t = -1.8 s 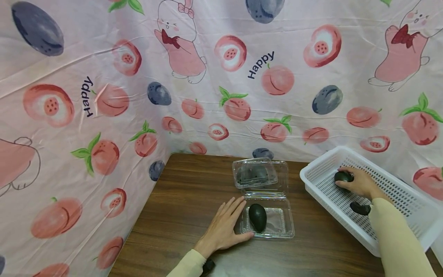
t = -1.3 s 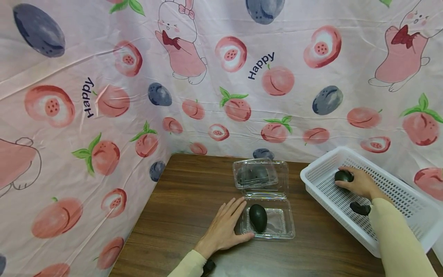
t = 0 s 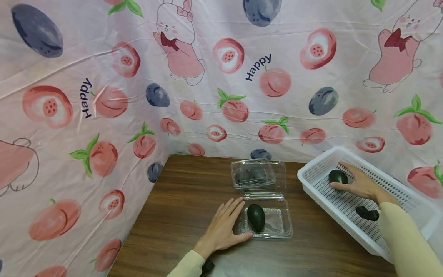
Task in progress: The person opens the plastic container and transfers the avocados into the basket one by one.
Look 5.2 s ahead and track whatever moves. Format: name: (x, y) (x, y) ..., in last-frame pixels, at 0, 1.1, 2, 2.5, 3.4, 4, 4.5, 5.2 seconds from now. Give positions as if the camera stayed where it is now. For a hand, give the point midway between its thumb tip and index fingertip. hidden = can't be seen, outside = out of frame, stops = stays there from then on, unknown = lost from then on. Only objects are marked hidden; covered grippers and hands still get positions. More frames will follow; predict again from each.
right hand: (327, 172) (322, 178) (287, 194) (268, 201) (250, 212) (246, 214) (244, 214) (242, 216)

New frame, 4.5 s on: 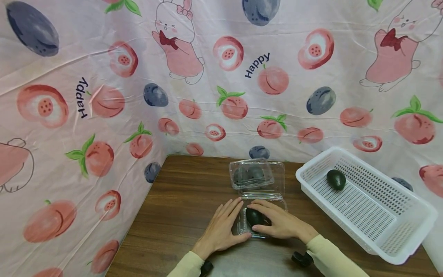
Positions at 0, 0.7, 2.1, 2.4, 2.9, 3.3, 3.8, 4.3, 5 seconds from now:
dark green avocado: (257, 218) (256, 218) (260, 217) (261, 214) (264, 209) (269, 204) (273, 202) (279, 199) (288, 196)
right hand: (243, 214) (240, 217) (245, 216) (247, 213) (250, 207) (254, 203) (258, 201) (265, 199) (274, 196)

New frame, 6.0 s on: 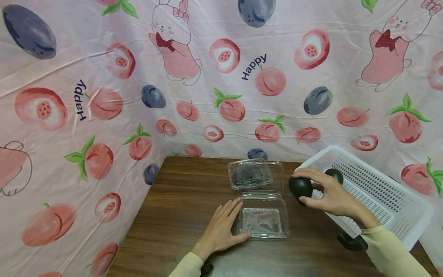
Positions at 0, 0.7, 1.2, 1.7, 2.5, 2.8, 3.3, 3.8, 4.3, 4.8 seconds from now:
dark green avocado: (301, 188) (312, 185) (321, 182) (329, 178) (332, 175) (332, 176) (332, 176) (331, 178) (328, 179) (326, 181)
right hand: (287, 188) (298, 184) (307, 181) (314, 178) (318, 174) (318, 174) (317, 175) (316, 176) (313, 177) (310, 178)

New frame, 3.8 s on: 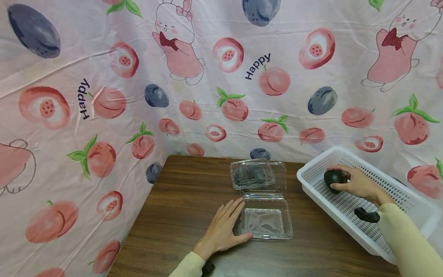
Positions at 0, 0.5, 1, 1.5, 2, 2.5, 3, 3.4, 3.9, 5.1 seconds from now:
dark green avocado: (334, 179) (332, 180) (329, 182) (330, 184) (330, 185) (329, 186) (326, 186) (323, 187) stops

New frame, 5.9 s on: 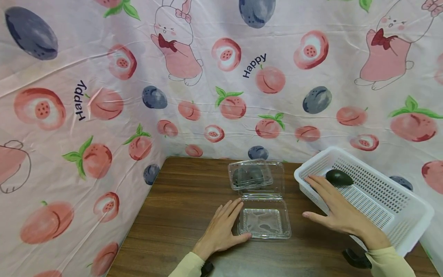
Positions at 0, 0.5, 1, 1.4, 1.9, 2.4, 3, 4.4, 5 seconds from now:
clear plastic clamshell container: (264, 209) (264, 209) (264, 209) (264, 209) (263, 209) (261, 209) (254, 209) (230, 208) (220, 208)
right hand: (294, 195) (280, 207) (276, 216) (275, 218) (274, 219) (271, 220) (264, 219) (240, 217) (230, 216)

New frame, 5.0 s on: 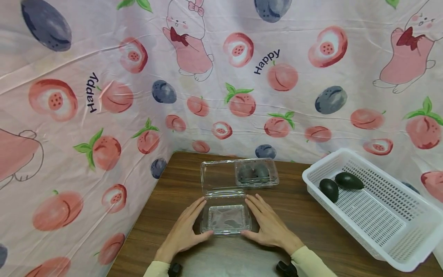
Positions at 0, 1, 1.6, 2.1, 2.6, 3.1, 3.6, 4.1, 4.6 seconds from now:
clear plastic clamshell container: (226, 205) (210, 202) (202, 196) (199, 190) (196, 186) (195, 183) (195, 181) stops
left hand: (203, 214) (188, 212) (180, 205) (176, 199) (174, 193) (171, 189) (171, 187) (173, 184) (173, 183)
right hand: (235, 214) (219, 208) (211, 201) (207, 194) (204, 189) unknown

